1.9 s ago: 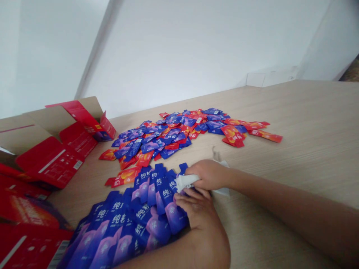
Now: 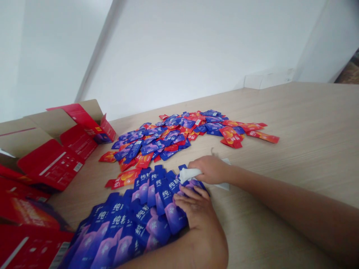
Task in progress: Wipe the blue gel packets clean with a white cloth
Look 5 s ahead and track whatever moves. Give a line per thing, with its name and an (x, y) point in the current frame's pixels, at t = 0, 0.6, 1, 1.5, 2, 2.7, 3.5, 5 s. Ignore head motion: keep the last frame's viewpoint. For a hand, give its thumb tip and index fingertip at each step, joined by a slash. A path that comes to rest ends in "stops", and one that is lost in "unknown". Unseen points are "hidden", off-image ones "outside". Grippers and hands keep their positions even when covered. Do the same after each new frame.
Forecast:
white cloth: (190, 174) (187, 179) (190, 170) (190, 169) (190, 170) (187, 183) (189, 174) (190, 171)

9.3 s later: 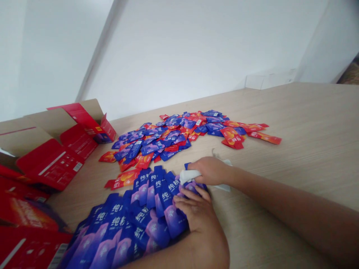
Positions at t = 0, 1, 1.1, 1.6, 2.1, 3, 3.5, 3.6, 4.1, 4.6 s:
white cloth: (190, 176) (190, 173) (193, 167) (191, 171) (191, 173) (190, 181) (190, 180) (190, 176) (190, 180) (190, 183)
right hand: (197, 180)/(192, 174) (197, 177)/(193, 171) (199, 172)/(195, 167) (198, 176)/(192, 170) (198, 177)/(192, 171) (196, 181)/(191, 176) (197, 182)/(191, 177) (197, 180)/(191, 175) (196, 183)/(190, 176) (197, 184)/(191, 177)

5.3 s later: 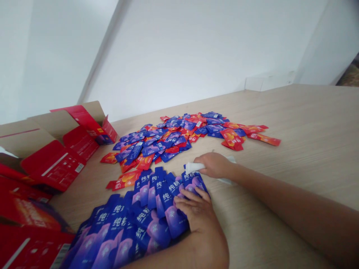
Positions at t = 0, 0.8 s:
white cloth: (195, 167) (188, 182)
right hand: (199, 172)/(196, 168) (193, 183)/(189, 176)

